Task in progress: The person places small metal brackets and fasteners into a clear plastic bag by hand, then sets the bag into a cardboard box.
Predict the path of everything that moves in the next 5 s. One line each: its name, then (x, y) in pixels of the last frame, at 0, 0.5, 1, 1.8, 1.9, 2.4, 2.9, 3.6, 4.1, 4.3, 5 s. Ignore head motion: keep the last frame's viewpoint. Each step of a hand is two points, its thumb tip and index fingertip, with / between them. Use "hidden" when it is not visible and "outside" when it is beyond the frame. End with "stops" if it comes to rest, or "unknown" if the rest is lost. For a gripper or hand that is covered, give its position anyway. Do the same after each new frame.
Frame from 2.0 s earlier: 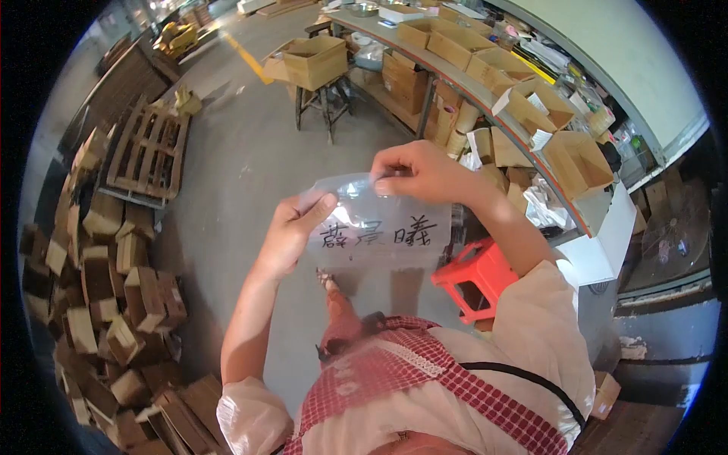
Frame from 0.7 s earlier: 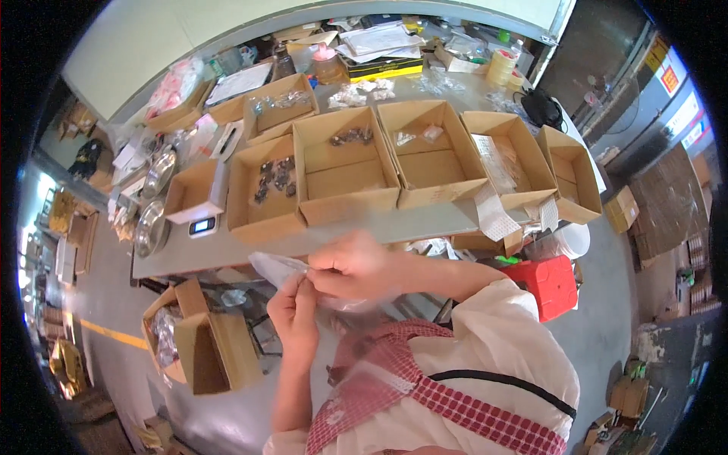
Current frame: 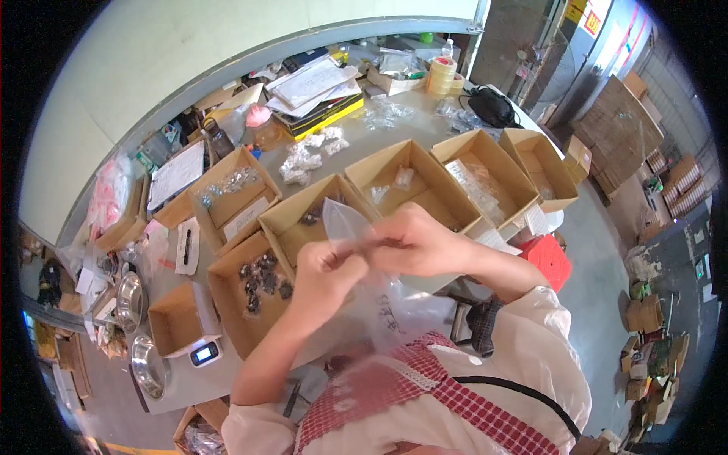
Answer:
large clear plastic bag with black handwriting: (381, 284) (434, 167) (448, 152) (356, 180) (346, 168) (378, 210) (370, 166) (351, 151) (342, 173) (361, 183) (329, 230)
left hand: (361, 260)/(375, 255) (364, 144)/(373, 155) (381, 149)/(384, 168) (329, 164)/(324, 183) (304, 185)/(299, 205) (325, 179)/(335, 193) (396, 155)/(397, 163) (331, 163)/(347, 162) (315, 200)/(326, 194) (328, 211)/(336, 203) (300, 255)/(303, 247)
right hand: (375, 259)/(375, 257) (369, 152)/(377, 147) (394, 143)/(395, 149) (332, 149)/(339, 145) (346, 129)/(353, 127) (347, 159)/(339, 156) (371, 193)/(366, 196) (370, 172)/(354, 147) (363, 170)/(342, 171) (362, 180)/(346, 182) (408, 189)/(401, 188)

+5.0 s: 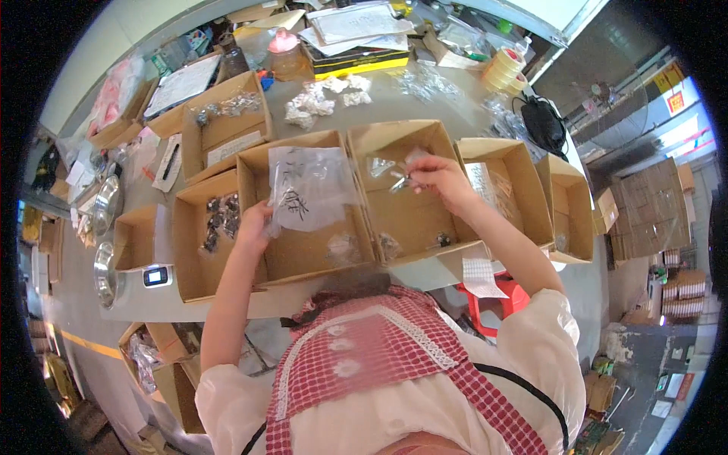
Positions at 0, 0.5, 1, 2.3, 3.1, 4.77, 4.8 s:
large clear plastic bag with black handwriting: (309, 190) (312, 219) (302, 213) stops
small clear zip bag: hidden hidden (408, 169) (400, 248) (401, 203) (360, 208) (360, 207)
bunch of small clear zip bags: (416, 157) (410, 161) (415, 178) (405, 251) (405, 205) (422, 163) (422, 163)
pair of flat metal brackets: (400, 182) (409, 203) stops
left hand: (274, 205)/(282, 197) (280, 208)/(273, 186) (375, 188)/(374, 172) (399, 255)/(394, 253) (385, 201)/(385, 192) (382, 224)/(371, 214) (382, 224)/(371, 215)
right hand: (414, 177)/(408, 173) (409, 164)/(406, 151) (402, 168)/(399, 168) (405, 262)/(407, 263) (429, 208)/(427, 198) (392, 197)/(387, 188) (396, 191)/(390, 181)

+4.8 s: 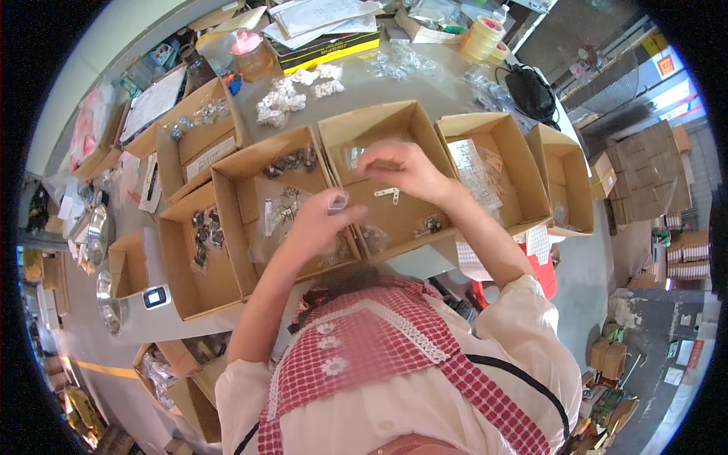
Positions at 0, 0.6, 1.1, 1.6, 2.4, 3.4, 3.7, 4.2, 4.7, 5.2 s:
small clear zip bag: (338, 205) (326, 212) (319, 211) (329, 219) (342, 222) (338, 229) (352, 192) (354, 212) (368, 217) (375, 217)
pair of flat metal brackets: (390, 193) (395, 187) (388, 183) (391, 183) (355, 197) (342, 226) (365, 202) (356, 214) (374, 213) (384, 210)
left hand: (363, 220)/(351, 211) (350, 222)/(343, 216) (345, 216)/(338, 211) (352, 226)/(346, 216) (364, 231)/(360, 226) (365, 244)/(369, 225) (342, 226)/(348, 205) (344, 201)/(344, 200) (355, 194)/(355, 193) (368, 202)/(360, 201)
right hand: (373, 183)/(365, 174) (398, 178)/(397, 170) (396, 190)/(388, 183) (396, 194)/(398, 189) (362, 183)/(353, 176) (352, 220)/(343, 214) (370, 177)/(362, 167) (363, 202)/(356, 192) (386, 203)/(385, 193) (382, 221)/(387, 220)

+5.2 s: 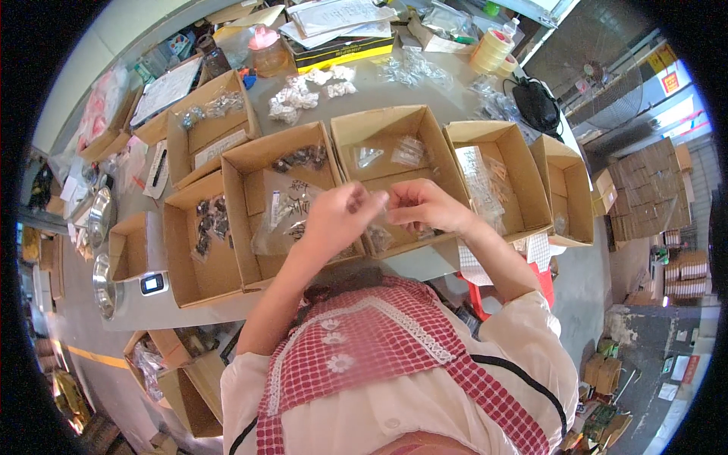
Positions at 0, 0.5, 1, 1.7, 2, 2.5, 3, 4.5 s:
small clear zip bag: (381, 214) (391, 206) (399, 216) (400, 224) (387, 233) (392, 229) (408, 220) (408, 220)
pair of flat metal brackets: (390, 207) (398, 207) (402, 221) hidden hidden hidden (408, 222) (408, 222)
left hand: (375, 198)/(366, 197) (382, 214)/(383, 221) (391, 218)/(392, 227) (396, 215)/(394, 223) (387, 218)/(385, 231) (388, 229)/(376, 238) (376, 208)/(369, 219) (293, 249)/(290, 241)
right hand: (388, 217)/(392, 216) (406, 200)/(407, 207) (410, 213)/(411, 221) (406, 215)/(407, 224) (401, 226)/(402, 222) (411, 221)/(415, 215) (434, 175)/(433, 169) (308, 254)/(305, 254)

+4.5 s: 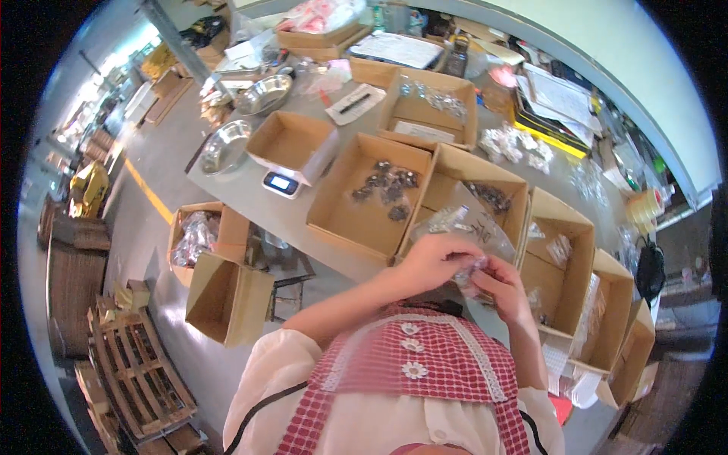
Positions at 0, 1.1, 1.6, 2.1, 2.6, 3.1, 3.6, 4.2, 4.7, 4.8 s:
small clear zip bag: (473, 273) (478, 264) (475, 264) (461, 281) (450, 266) (462, 253) (475, 252) (473, 276) (430, 228) (430, 231)
left hand: (476, 262)/(476, 254) (470, 273)/(473, 258) (468, 272)/(463, 265) (461, 271)/(459, 266) (451, 255)/(451, 255) (459, 246)/(458, 243) (466, 256)/(469, 253) (475, 264)/(477, 262) (436, 244)/(437, 217) (447, 263)/(459, 241)
right hand: (475, 273)/(470, 271) (495, 274)/(495, 261) (488, 276)/(490, 263) (476, 280)/(477, 268) (460, 278)/(463, 267) (464, 262)/(471, 254) (479, 267)/(486, 261) (487, 287)/(494, 280) (484, 291)/(482, 272) (472, 295)/(468, 277)

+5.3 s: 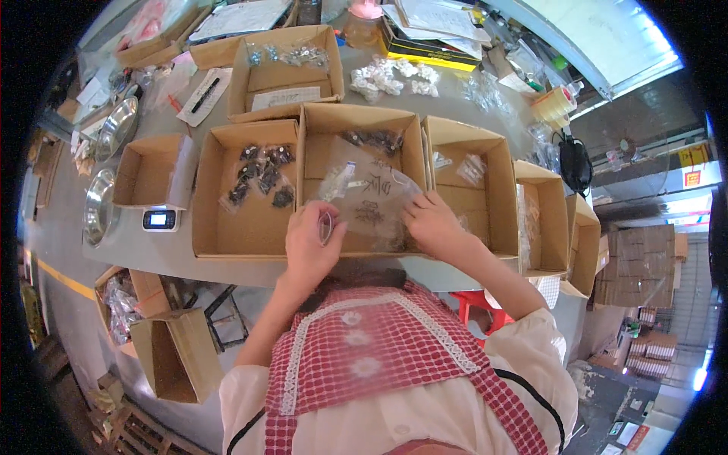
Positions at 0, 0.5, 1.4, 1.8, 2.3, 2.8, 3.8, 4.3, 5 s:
large clear plastic bag with black handwriting: (366, 196) (346, 165) (365, 183) (366, 200) (402, 237) stops
small clear zip bag: (325, 226) (310, 229) (317, 220) (324, 210) (354, 214) (341, 203) (371, 210) (373, 202) (409, 222)
pair of flat metal brackets: hidden hidden hidden hidden (378, 181) (377, 178) (373, 208) (359, 207) (409, 223)
left hand: (341, 224)/(331, 213) (331, 220)/(320, 216) (337, 217)/(326, 209) (329, 202)/(321, 192) (386, 207)/(377, 201) (363, 184)/(363, 189) (397, 212)/(395, 215) (390, 202)/(390, 202) (432, 251)/(429, 223)
right hand: (419, 233)/(409, 222) (354, 182)/(352, 179) (379, 185)/(378, 182) (373, 185)/(378, 176) (391, 176)/(386, 181) (403, 177)/(383, 176) (405, 199)/(399, 168) (414, 200)/(410, 196) (440, 222)/(431, 213)

